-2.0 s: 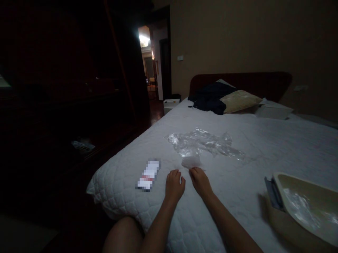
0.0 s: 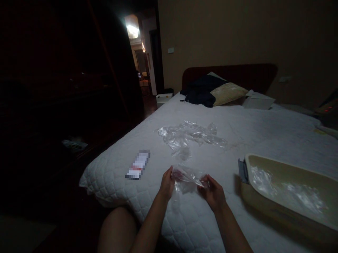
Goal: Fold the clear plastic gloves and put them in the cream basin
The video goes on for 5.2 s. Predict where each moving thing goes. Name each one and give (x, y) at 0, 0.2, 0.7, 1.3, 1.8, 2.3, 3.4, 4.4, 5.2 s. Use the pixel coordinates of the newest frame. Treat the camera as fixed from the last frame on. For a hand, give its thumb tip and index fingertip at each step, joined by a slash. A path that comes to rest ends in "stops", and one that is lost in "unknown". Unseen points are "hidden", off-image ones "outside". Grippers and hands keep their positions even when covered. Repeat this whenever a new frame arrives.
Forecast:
clear plastic glove: (186, 180) (188, 182) (189, 192) (190, 194) (191, 196) (193, 200) (196, 197) (190, 197) (192, 194)
left hand: (173, 166)/(178, 170) (171, 166)/(177, 171) (174, 167)/(176, 175) (176, 168)/(179, 176) (175, 170)/(180, 175) (182, 175)/(183, 176) (186, 172)/(185, 181) (174, 186)/(171, 185) (176, 203)/(175, 189)
right hand: (207, 175)/(207, 181) (209, 175)/(207, 181) (207, 176)/(203, 172) (202, 182)/(200, 174) (202, 176)/(202, 179) (204, 174)/(202, 177) (209, 174)/(208, 180) (205, 176)/(206, 176) (207, 178)/(208, 176)

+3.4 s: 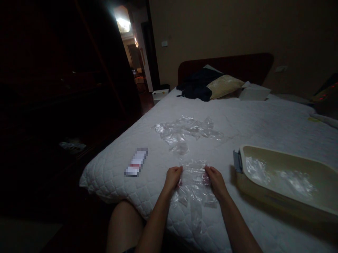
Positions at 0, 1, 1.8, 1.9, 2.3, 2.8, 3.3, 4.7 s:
clear plastic glove: (194, 188) (188, 189) (189, 186) (189, 188) (190, 191) (187, 192) (190, 189) (185, 188)
left hand: (183, 166)/(182, 174) (172, 180)/(169, 180) (174, 195)/(173, 183) (175, 200)/(176, 183) (174, 201)/(180, 190) (170, 179)/(170, 177) (180, 175)/(183, 171) (165, 187)/(169, 187)
right hand: (205, 167)/(205, 172) (201, 168)/(203, 168) (204, 170)/(205, 168) (204, 170)/(205, 168) (204, 170)/(205, 168) (204, 170)/(204, 168) (205, 168)/(204, 168) (166, 215)/(166, 218)

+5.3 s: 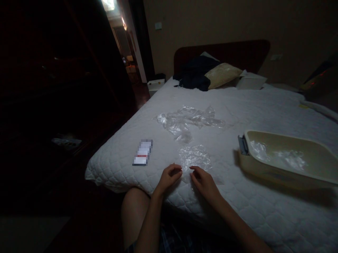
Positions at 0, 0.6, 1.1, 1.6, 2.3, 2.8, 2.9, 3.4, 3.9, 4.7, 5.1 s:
clear plastic glove: (194, 164) (194, 169) (200, 174) (202, 175) (200, 175) (198, 173) (198, 173) (198, 173) (198, 177) stops
left hand: (182, 172)/(182, 169) (185, 173)/(185, 173) (186, 174)/(187, 173) (186, 174)/(187, 173) (180, 162)/(179, 159) (183, 153)/(182, 155) (184, 153)/(182, 155) (183, 155)/(182, 154) (183, 155)/(182, 155) (182, 157)/(183, 156) (184, 162)/(188, 156)
right hand: (193, 174)/(189, 168) (203, 175)/(199, 170) (223, 183)/(222, 175) (224, 183)/(225, 183) (221, 165)/(220, 168) (213, 153)/(212, 158) (213, 153)/(211, 157) (213, 153)/(209, 154) (212, 154)/(209, 154) (214, 157)/(211, 157) (207, 163)/(201, 155)

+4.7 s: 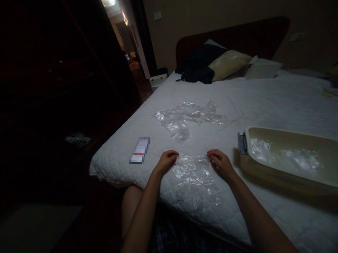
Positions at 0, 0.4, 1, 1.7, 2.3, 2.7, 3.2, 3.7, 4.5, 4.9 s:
left hand: (177, 156)/(179, 155) (178, 161)/(183, 155) (179, 167)/(185, 161) (171, 159)/(172, 158) (181, 164)/(179, 163) (179, 164)/(179, 162) (175, 164)/(177, 163) (175, 171)/(181, 165) (177, 175)/(185, 169) (176, 175)/(185, 168)
right hand: (211, 156)/(208, 156) (201, 163)/(196, 154) (202, 178)/(198, 161) (214, 156)/(214, 157) (209, 164)/(212, 163) (204, 167)/(207, 168) (211, 167)/(207, 165) (209, 173)/(204, 171) (201, 187)/(194, 167) (210, 182)/(205, 164)

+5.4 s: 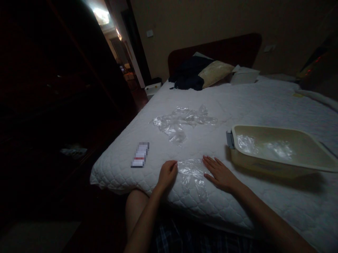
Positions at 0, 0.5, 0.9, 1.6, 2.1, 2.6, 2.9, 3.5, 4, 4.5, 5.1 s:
clear plastic glove: (192, 176) (193, 172) (191, 170) (192, 168) (192, 168) (192, 167) (192, 168) (194, 171) (188, 173) (193, 171) (194, 168)
left hand: (176, 166)/(178, 162) (178, 163)/(177, 155) (177, 161)/(175, 154) (178, 164)/(176, 156) (180, 165)/(178, 158) (180, 162)/(179, 158) (180, 164)/(179, 158) (177, 173)/(183, 169) (178, 177)/(186, 170) (174, 175)/(182, 167) (179, 168)/(178, 163)
right hand: (206, 176)/(202, 161) (208, 160)/(207, 153) (202, 161)/(203, 158) (204, 163)/(204, 159) (204, 162)/(204, 157) (205, 162)/(204, 158) (206, 162)/(205, 160) (213, 168)/(208, 169) (192, 181)/(186, 166) (209, 175)/(204, 162) (209, 161)/(209, 157)

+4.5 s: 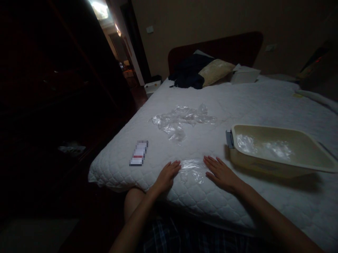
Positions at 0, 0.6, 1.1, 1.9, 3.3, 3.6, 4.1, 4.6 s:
clear plastic glove: (192, 170) (193, 167) (194, 164) (194, 162) (193, 167) (191, 168) (196, 168) (188, 167)
left hand: (173, 174)/(181, 165) (178, 167)/(177, 162) (181, 167)/(178, 157) (182, 160)/(180, 160) (177, 166)/(180, 164) (171, 169)/(178, 164) (182, 180)/(187, 177) (182, 186)/(187, 174)
right hand: (208, 174)/(203, 161) (208, 160)/(208, 156) (207, 160)/(209, 161) (206, 162)/(205, 158) (212, 169)/(207, 168) (212, 172)/(205, 169) (213, 165)/(206, 162) (195, 182)/(189, 167)

